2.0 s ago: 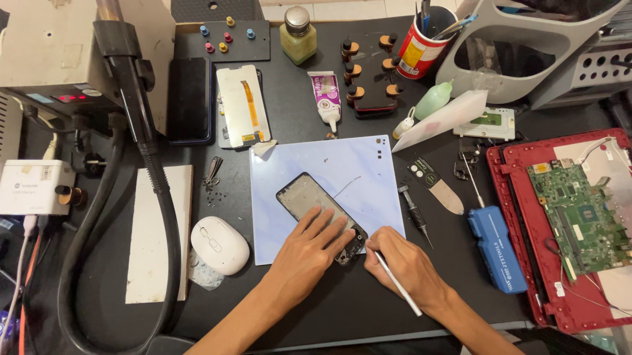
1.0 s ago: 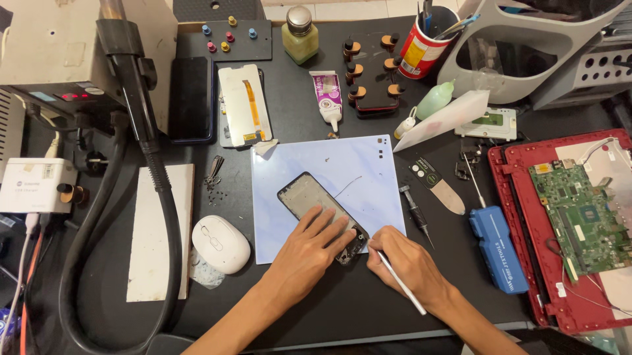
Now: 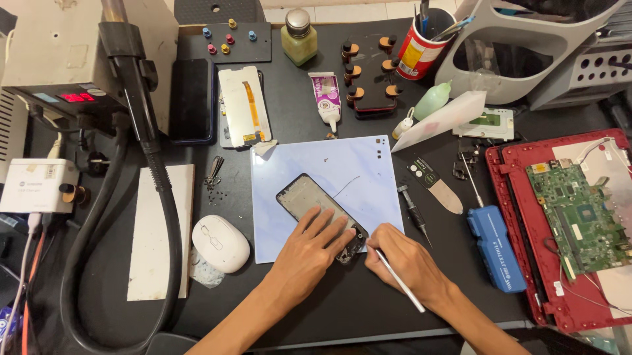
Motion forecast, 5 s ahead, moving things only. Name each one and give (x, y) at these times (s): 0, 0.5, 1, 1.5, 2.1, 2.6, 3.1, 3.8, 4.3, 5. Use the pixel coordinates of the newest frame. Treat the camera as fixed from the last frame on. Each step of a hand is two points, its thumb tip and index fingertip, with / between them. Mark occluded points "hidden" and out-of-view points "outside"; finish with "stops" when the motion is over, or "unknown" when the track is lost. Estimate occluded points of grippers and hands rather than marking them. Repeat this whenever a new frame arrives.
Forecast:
left hand: (329, 254)/(350, 225) (330, 252)/(350, 226) (330, 253)/(350, 227) (331, 253)/(350, 227) (338, 260)/(357, 234) (335, 257)/(354, 230) (334, 257)/(354, 230) (335, 256)/(353, 230) (336, 256)/(353, 230) (339, 263)/(358, 234)

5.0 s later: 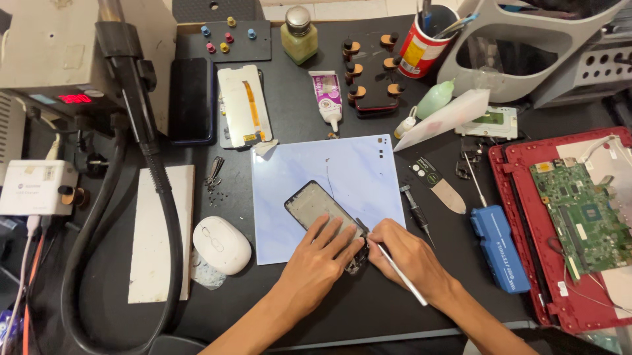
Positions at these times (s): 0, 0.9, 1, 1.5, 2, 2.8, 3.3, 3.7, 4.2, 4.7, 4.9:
left hand: (339, 263)/(358, 235) (326, 250)/(352, 231) (325, 250)/(352, 231) (324, 249)/(351, 232) stops

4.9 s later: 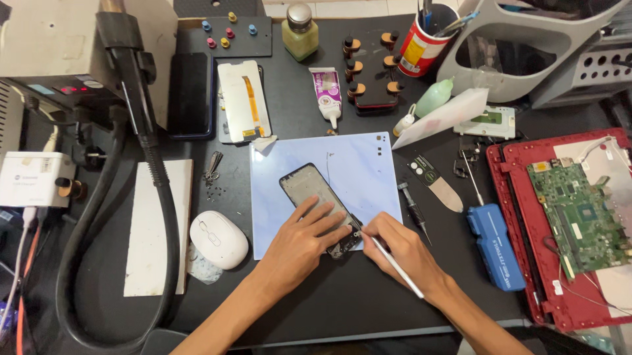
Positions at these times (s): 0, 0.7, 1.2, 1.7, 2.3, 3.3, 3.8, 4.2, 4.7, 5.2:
black phone frame with grey metal plate: (320, 211) (321, 211) (319, 211) (327, 208) (337, 210) (335, 221) (330, 221) (325, 218) (342, 229) (335, 223)
silver precision craft knife: (393, 262) (393, 264) (388, 258) (411, 241) (394, 238) (438, 208) (439, 220) (425, 243) (418, 248) (414, 246)
left hand: (316, 245)/(345, 226) (318, 243)/(345, 226) (316, 243)/(344, 227) (334, 250)/(359, 227) (347, 254)/(370, 230) (347, 247)/(370, 234) (347, 252)/(370, 240) (351, 255)/(376, 244) (352, 261)/(375, 248) (335, 245)/(357, 223)
right hand: (365, 240)/(371, 234) (364, 241)/(373, 237) (362, 237)/(366, 232) (378, 224)/(373, 212) (373, 219)/(376, 215) (419, 185)/(429, 190) (415, 195)/(415, 186) (387, 238)/(385, 226) (384, 239)/(385, 247) (390, 224)/(382, 227)

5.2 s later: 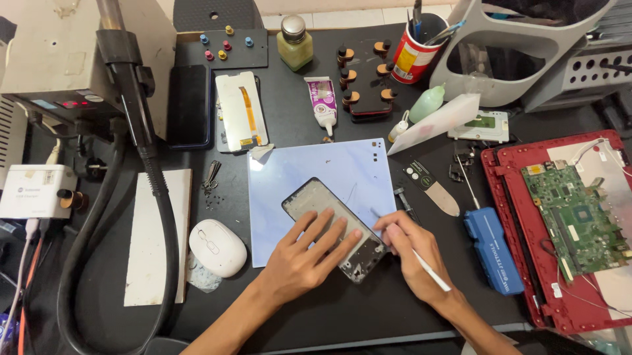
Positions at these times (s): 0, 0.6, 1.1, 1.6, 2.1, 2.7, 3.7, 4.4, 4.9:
black phone frame with grey metal plate: (334, 230) (326, 226) (327, 227) (326, 226) stops
silver precision craft knife: (413, 252) (395, 265) (396, 267) (396, 272) (392, 269) (390, 266) (386, 275) stops
left hand: (334, 252)/(356, 230) (326, 249)/(344, 224) (327, 249)/(344, 224) stops
right hand: (389, 231)/(381, 233) (371, 249)/(375, 238) (369, 251)/(373, 242) (371, 257)/(379, 252) (367, 253)/(373, 246) (367, 252)/(368, 243) (364, 259)/(367, 246) (360, 251)/(364, 241) (362, 253)/(368, 245)

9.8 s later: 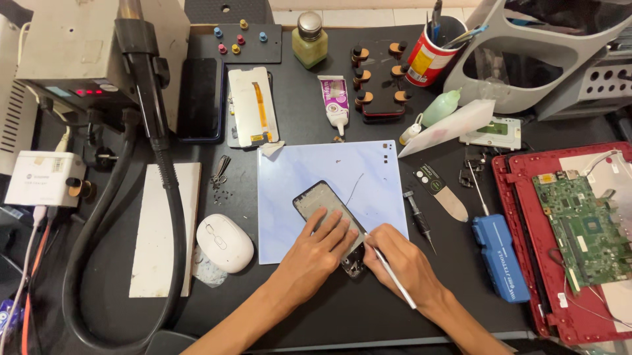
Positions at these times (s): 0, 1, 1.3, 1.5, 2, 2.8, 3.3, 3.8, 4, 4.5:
silver precision craft knife: (390, 271) (399, 280) (395, 278) (395, 278) (398, 280) (396, 276) (392, 269) (402, 280) stops
right hand: (369, 250)/(372, 242) (374, 259)/(379, 252) (371, 256)/(377, 249) (371, 255)/(376, 248) (373, 255)/(380, 249) (371, 254)/(377, 246) (369, 248)/(375, 242) (377, 258)/(385, 254) stops

